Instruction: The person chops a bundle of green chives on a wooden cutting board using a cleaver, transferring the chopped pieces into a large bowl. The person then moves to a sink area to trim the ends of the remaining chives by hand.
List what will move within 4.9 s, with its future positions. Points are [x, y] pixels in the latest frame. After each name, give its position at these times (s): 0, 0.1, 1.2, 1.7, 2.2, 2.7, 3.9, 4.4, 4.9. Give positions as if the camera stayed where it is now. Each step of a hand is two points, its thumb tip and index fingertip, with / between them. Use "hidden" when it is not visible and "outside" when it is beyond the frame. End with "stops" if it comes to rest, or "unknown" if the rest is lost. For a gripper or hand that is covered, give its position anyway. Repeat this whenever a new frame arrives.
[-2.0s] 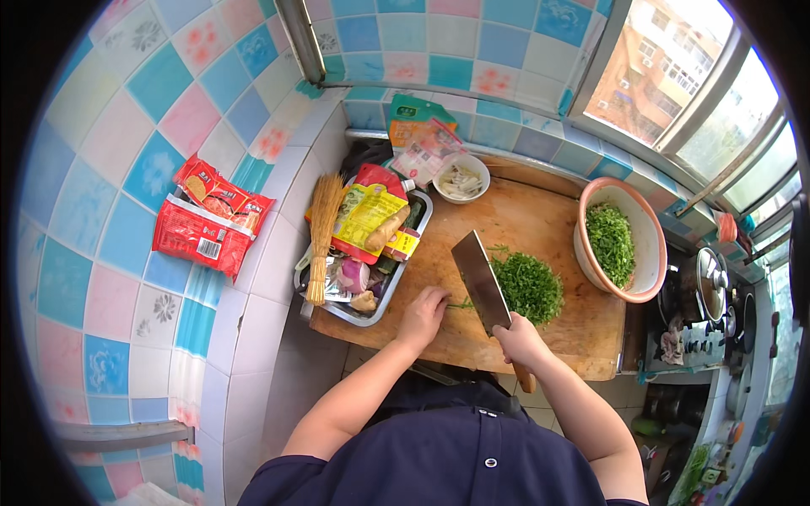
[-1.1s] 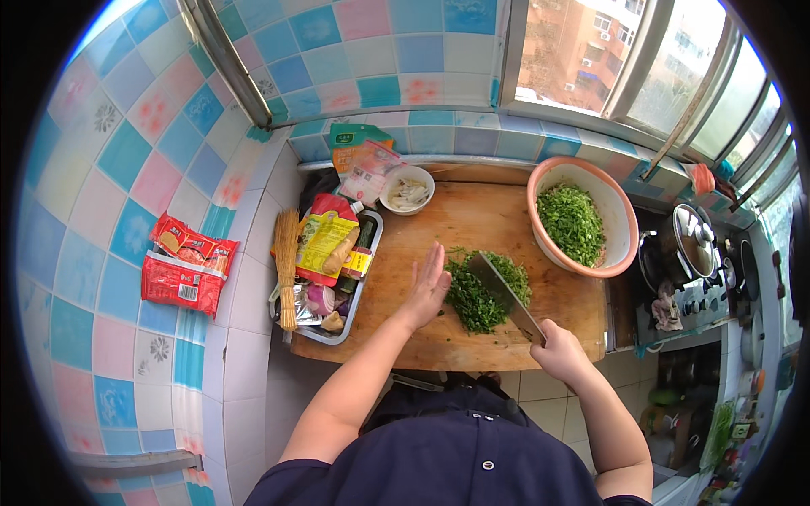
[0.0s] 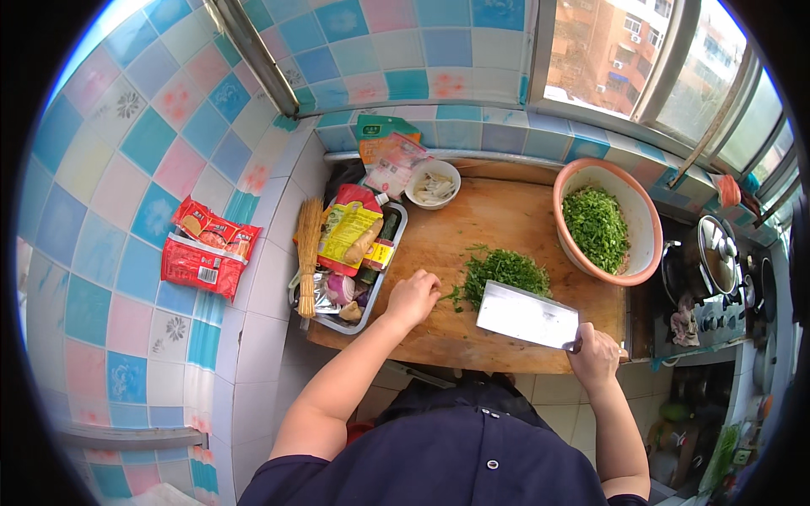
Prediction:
steel cleaver with wooden handle: [528, 316] [530, 309] [547, 314] [551, 318] [544, 334] [572, 328] [528, 302] [539, 288] [643, 214]
heap of chopped chives: [505, 275] [505, 275] [505, 275] [505, 275] [505, 275] [505, 275] [516, 257] [537, 249] [650, 191]
left hand: [439, 295]/[437, 284] [442, 305]/[437, 298] [440, 309]/[437, 301] [440, 262]/[441, 252] [474, 248]/[472, 243] [443, 241]/[445, 236] [530, 307]/[526, 274] [543, 296]/[541, 258] [635, 217]/[626, 186]
right hand: [576, 341]/[581, 339] [576, 338]/[582, 336] [582, 351]/[590, 349] [578, 358]/[589, 355] [577, 371]/[584, 369] [566, 375]/[573, 372] [509, 331]/[509, 341] [517, 324]/[515, 334] [623, 244]/[624, 256]

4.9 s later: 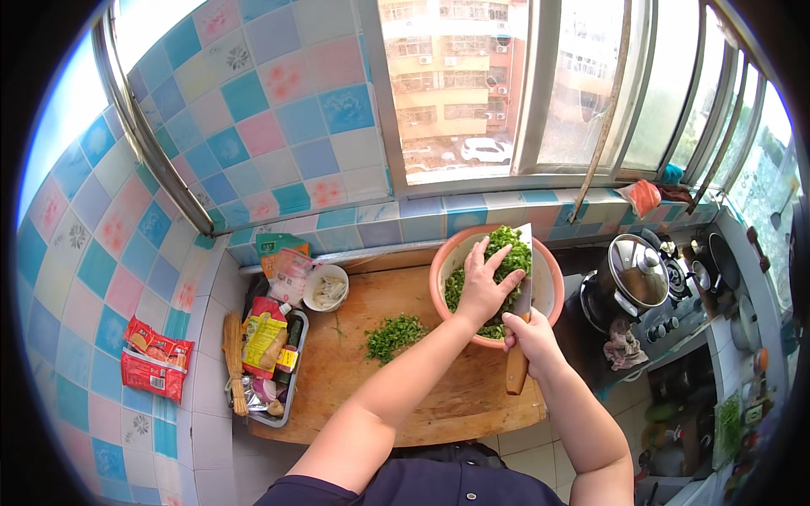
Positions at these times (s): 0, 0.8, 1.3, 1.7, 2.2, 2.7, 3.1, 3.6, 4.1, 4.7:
steel cleaver with wooden handle: [523, 275] [536, 267] [546, 261] [496, 285] [495, 345] [480, 398] [503, 408] [514, 404] [491, 392] [442, 391]
small heap of chopped chives: [396, 336] [396, 336] [396, 336] [396, 336] [396, 336] [414, 335] [415, 353] [412, 366] [407, 381] [412, 378]
left hand: [519, 277]/[506, 249] [513, 267]/[498, 245] [487, 256]/[479, 240] [551, 310]/[551, 288] [375, 341]/[367, 318] [415, 339]/[410, 315] [425, 318]/[429, 297] [447, 349]/[460, 333] [407, 345]/[416, 324] [406, 383]/[392, 355]
right hand: [504, 311]/[509, 321] [558, 290]/[548, 306] [561, 301]/[562, 299] [557, 333]/[548, 315] [540, 397]/[537, 372] [504, 440]/[505, 440] [517, 447]/[514, 452] [527, 436]/[521, 446] [496, 426]/[492, 433] [445, 424]/[441, 429]

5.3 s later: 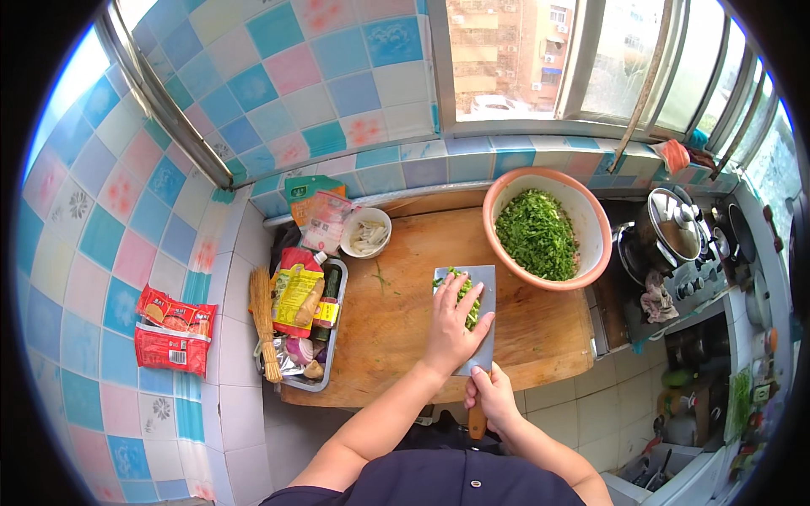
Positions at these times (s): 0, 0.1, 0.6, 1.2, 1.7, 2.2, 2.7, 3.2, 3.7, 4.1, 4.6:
steel cleaver with wooden handle: [480, 316] [508, 293] [608, 217] [608, 204] [614, 216] [588, 230] [566, 295] [540, 347] [543, 370] [483, 353] [503, 318]
small heap of chopped chives: [462, 299] [488, 271] hidden hidden hidden hidden hidden hidden hidden hidden hidden
left hand: [490, 314]/[481, 287] [520, 293]/[511, 261] [573, 210]/[566, 193] [603, 242]/[599, 210] [580, 225]/[567, 198] [577, 204]/[573, 181] [435, 275]/[427, 247] [443, 326]/[437, 295] [439, 297]/[436, 269] [421, 366]/[403, 333] [507, 357]/[496, 304]
right hand: [474, 367]/[473, 372] [499, 350]/[497, 354] [608, 260]/[606, 266] [614, 245]/[612, 255] [623, 250]/[620, 260] [617, 274]/[617, 261] [607, 339]/[609, 321] [559, 391]/[563, 391] [554, 409]/[554, 412] [491, 394]/[492, 397] [493, 384]/[493, 380]

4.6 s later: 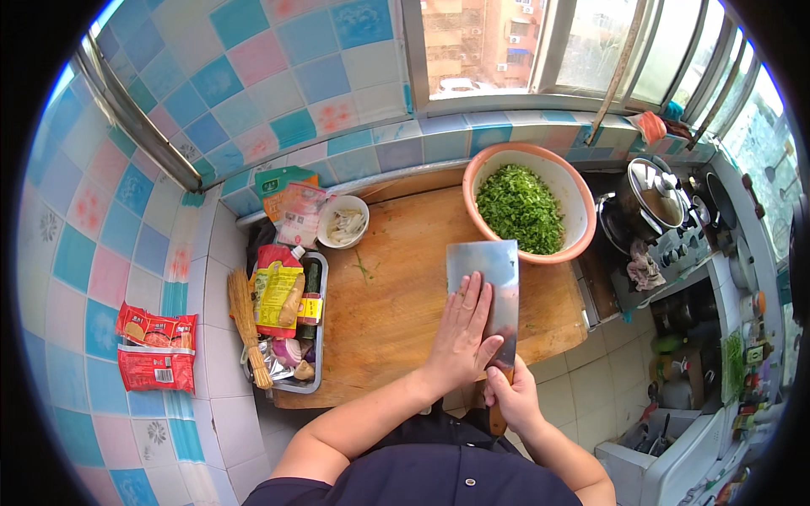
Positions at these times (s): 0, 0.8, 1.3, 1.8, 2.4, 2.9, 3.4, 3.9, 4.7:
steel cleaver with wooden handle: [494, 297] [610, 250] [600, 217] [481, 318] [506, 319] stops
left hand: [503, 336]/[485, 283] [547, 199]/[543, 184] [520, 187]/[513, 181] [446, 192]/[454, 202] [528, 216]/[539, 215] [707, 339]/[712, 342] [729, 327]/[732, 329] [728, 348]/[726, 349] [715, 343]/[718, 336]
right hand: [491, 366]/[490, 361] [612, 305]/[609, 301] [599, 276]/[597, 279] [516, 348]/[511, 327] [593, 347]/[595, 338] [685, 450]/[684, 446] [705, 434]/[704, 432] [727, 405]/[727, 402] [731, 364]/[731, 360]

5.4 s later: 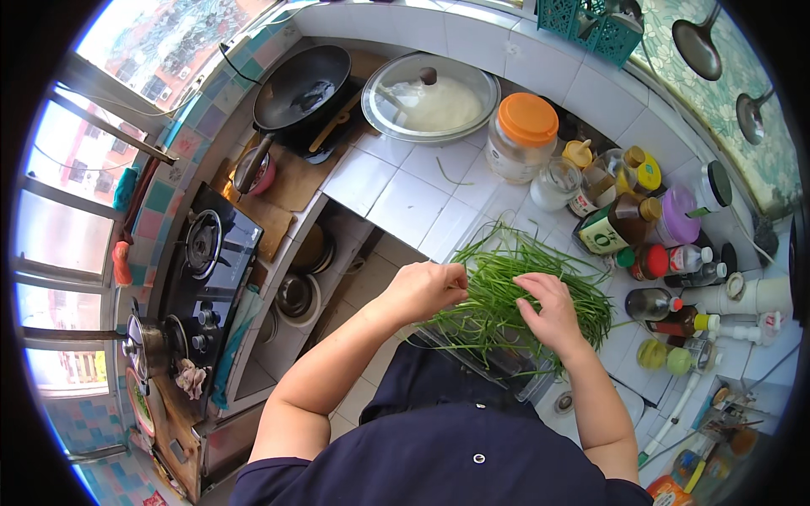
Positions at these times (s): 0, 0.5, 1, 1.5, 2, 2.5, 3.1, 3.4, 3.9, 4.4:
bunch of long green chives: [519, 291] [531, 293] [525, 294] [509, 286] [500, 285] [523, 284] [531, 287] [528, 288] [521, 279] [522, 278]
left hand: [463, 296]/[459, 285] [485, 271]/[488, 259] [469, 302]/[476, 294] [470, 288]/[474, 271] [476, 291]/[465, 272] [505, 284]/[502, 260] [524, 284]/[523, 271] [526, 280]/[523, 280] [518, 259]/[515, 258] [523, 259]/[520, 254]
right hand: [522, 305]/[521, 283] [599, 301]/[590, 284] [534, 293]/[530, 284] [512, 293]/[513, 283] [509, 280]/[510, 268] [523, 278]/[524, 275] [522, 281]/[525, 276] [520, 285]/[522, 277] [531, 271]/[522, 268] [530, 270]/[524, 269]

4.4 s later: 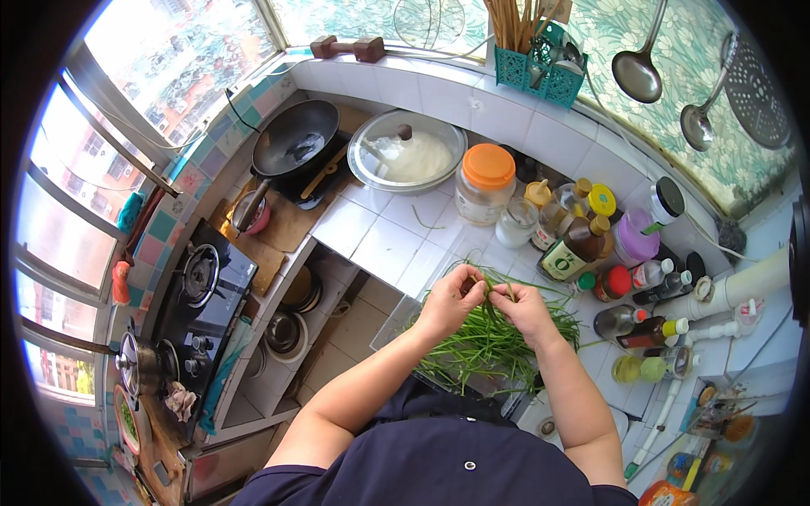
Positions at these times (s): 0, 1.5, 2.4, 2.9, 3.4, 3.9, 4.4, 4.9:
bunch of long green chives: [489, 306] [499, 313] [493, 330] [489, 317] [529, 323] [508, 324] [505, 326] [564, 336]
left hand: [483, 285]/[481, 282] [487, 280]/[494, 273] [462, 319]/[458, 315] [472, 304]/[473, 297] [451, 332]/[455, 327] [439, 339]/[439, 333] [439, 348]/[441, 345] [447, 326]/[450, 312]
right hand: [490, 294]/[486, 295] [488, 289]/[482, 298] [485, 331]/[484, 331] [480, 308]/[475, 302] [524, 303]/[519, 313] [497, 316]/[495, 314] [497, 314]/[493, 317] [590, 303]/[584, 307]

